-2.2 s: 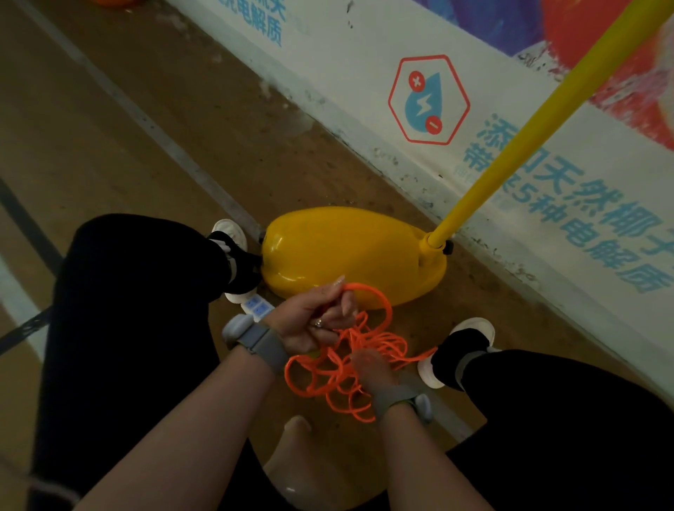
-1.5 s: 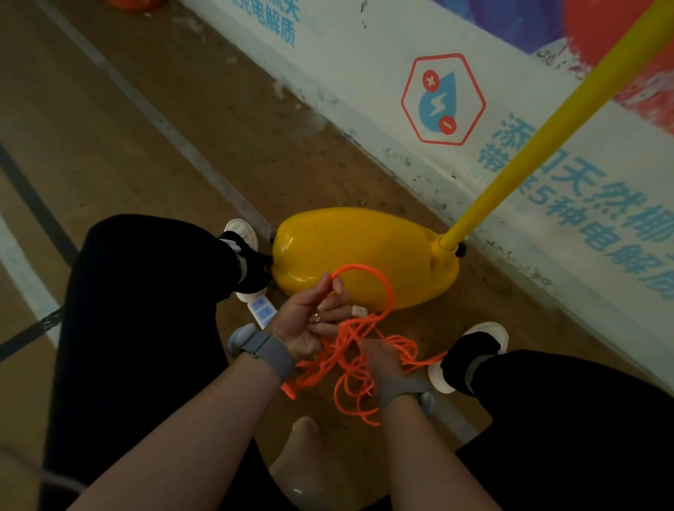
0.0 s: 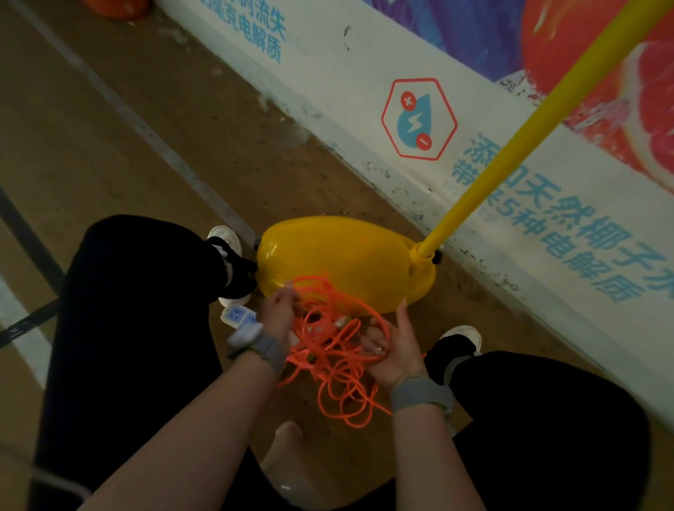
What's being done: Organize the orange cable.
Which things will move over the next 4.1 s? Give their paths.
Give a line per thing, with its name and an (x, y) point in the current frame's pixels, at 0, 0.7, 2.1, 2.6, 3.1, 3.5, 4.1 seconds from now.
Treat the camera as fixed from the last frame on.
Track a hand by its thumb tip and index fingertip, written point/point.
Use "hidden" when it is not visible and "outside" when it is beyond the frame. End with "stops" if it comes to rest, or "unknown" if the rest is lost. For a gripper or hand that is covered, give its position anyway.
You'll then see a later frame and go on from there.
orange extension cable with white power strip: (335, 346) (338, 354) (334, 353) (341, 364) (348, 355) (335, 358) (329, 343)
left hand: (289, 285)/(299, 300) (306, 292)/(309, 305) (295, 342)/(283, 334) (345, 324)/(339, 299) (297, 328)/(297, 322) (323, 286)/(331, 297) (295, 275)/(302, 282)
right hand: (393, 295)/(372, 323) (401, 315)/(392, 307) (395, 287)/(379, 301) (358, 303)/(349, 304) (422, 282)/(410, 278) (329, 340)/(325, 325) (323, 353)/(337, 335)

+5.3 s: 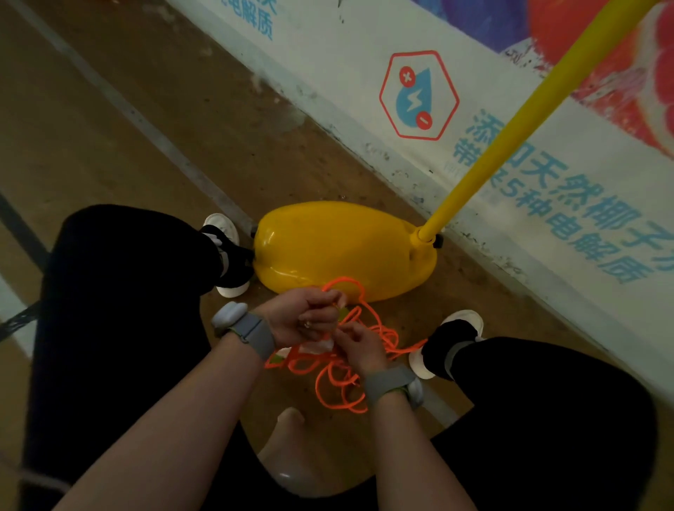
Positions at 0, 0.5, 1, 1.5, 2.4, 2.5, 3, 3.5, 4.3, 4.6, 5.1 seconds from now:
orange extension cable with white power strip: (335, 358) (336, 352) (320, 355) (336, 355) (350, 336) (343, 341) (335, 323) (309, 323) (360, 255) (377, 206) (348, 317)
left hand: (343, 294)/(343, 308) (343, 288)/(343, 301) (328, 278)/(335, 286) (340, 319)/(347, 297) (301, 303)/(296, 310) (299, 288)/(295, 294) (338, 266)/(345, 273) (272, 227)/(292, 235) (353, 344)/(349, 336) (315, 362)/(308, 342) (339, 269)/(346, 280)
right hand: (333, 333)/(332, 333) (343, 332)/(340, 336) (329, 317)/(325, 317) (351, 309)/(345, 324) (433, 286)/(413, 293) (403, 302)/(390, 309) (351, 317)/(345, 290) (323, 340)/(324, 345) (430, 167)/(432, 169) (459, 126)/(460, 120) (371, 302)/(365, 301)

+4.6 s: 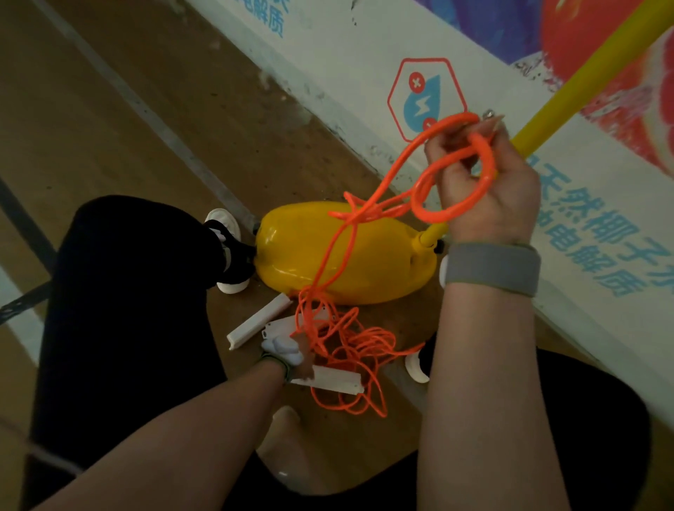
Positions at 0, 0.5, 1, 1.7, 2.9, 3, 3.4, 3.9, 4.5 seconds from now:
orange extension cable with white power strip: (390, 211) (352, 319) (337, 343) (334, 330) (368, 323) (368, 323) (346, 325) (335, 345) (330, 353)
left hand: (315, 361)/(308, 342) (346, 271)/(353, 281) (356, 278)/(372, 292) (321, 253)/(350, 259) (364, 307)/(365, 305) (362, 298)/(365, 300) (321, 247)/(331, 264) (353, 298)/(366, 299) (355, 295)/(347, 307)
right hand: (475, 136)/(479, 131) (374, 305)/(368, 303) (332, 315)/(328, 306) (338, 322)/(332, 324) (413, 284)/(397, 284) (425, 289)/(408, 288) (471, 281)/(439, 290) (353, 310)/(344, 319) (325, 333)/(320, 316)

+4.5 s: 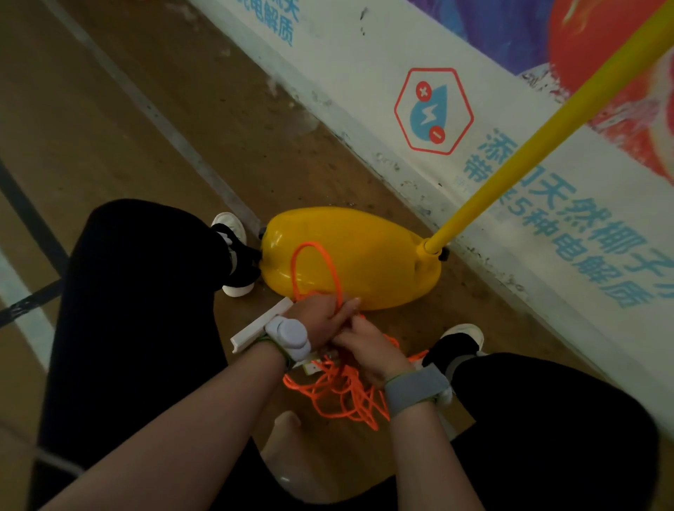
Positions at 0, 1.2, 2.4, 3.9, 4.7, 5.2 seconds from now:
orange extension cable with white power strip: (335, 358) (346, 363) (326, 316) (341, 329) (347, 325) (350, 344)
left hand: (360, 301)/(352, 313) (378, 297)/(357, 339) (303, 223)/(312, 232) (352, 302)/(338, 302) (299, 252)/(294, 261) (363, 294)/(364, 312)
right hand: (330, 339)/(325, 321) (354, 277)/(338, 282) (355, 312)/(350, 335) (413, 291)/(407, 290) (472, 313)/(456, 315) (358, 289)/(356, 279)

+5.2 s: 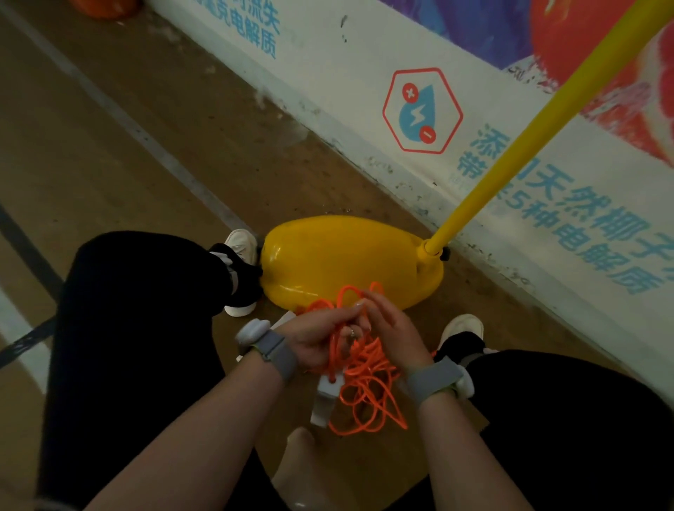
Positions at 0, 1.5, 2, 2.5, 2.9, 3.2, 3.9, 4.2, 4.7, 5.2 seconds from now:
orange extension cable with white power strip: (356, 358) (360, 375) (358, 357) (353, 338) (330, 310) (317, 299) (354, 352) (355, 374) (354, 362) (352, 354)
left hand: (365, 306)/(367, 326) (397, 299)/(406, 332) (383, 301)/(374, 319) (357, 270)/(349, 287) (271, 210)/(282, 225) (288, 229)/(288, 207) (359, 296)/(355, 343) (384, 328)/(365, 347) (366, 301)/(360, 319) (360, 288)/(347, 310)

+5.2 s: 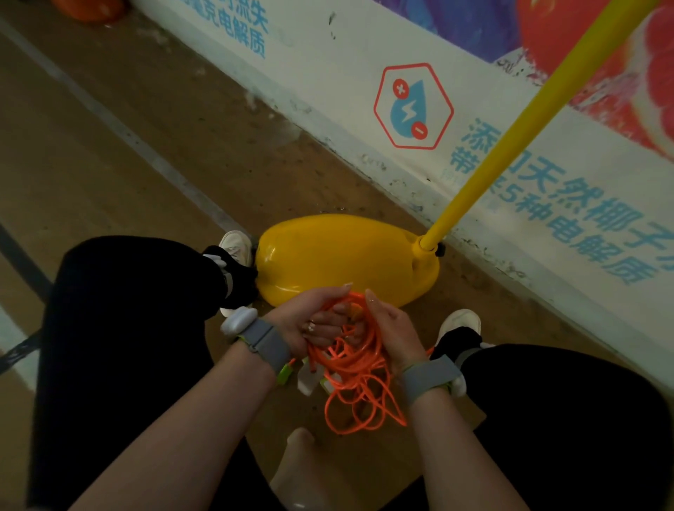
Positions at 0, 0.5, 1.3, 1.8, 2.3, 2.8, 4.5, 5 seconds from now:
orange extension cable with white power strip: (348, 353) (318, 303) (350, 360) (351, 378) (332, 323) (313, 319) (343, 338) (311, 291)
left hand: (354, 287)/(341, 310) (275, 218)/(266, 234) (355, 312)/(355, 327) (383, 330)/(361, 350) (324, 244)/(322, 263) (261, 227)/(271, 250) (341, 287)/(332, 306) (255, 233)/(267, 251)
right hand: (362, 293)/(350, 315) (366, 313)/(363, 344) (332, 328)/(352, 306) (379, 284)/(387, 308) (353, 312)/(355, 348) (343, 326)/(347, 356) (397, 331)/(378, 309) (425, 354)/(425, 353)

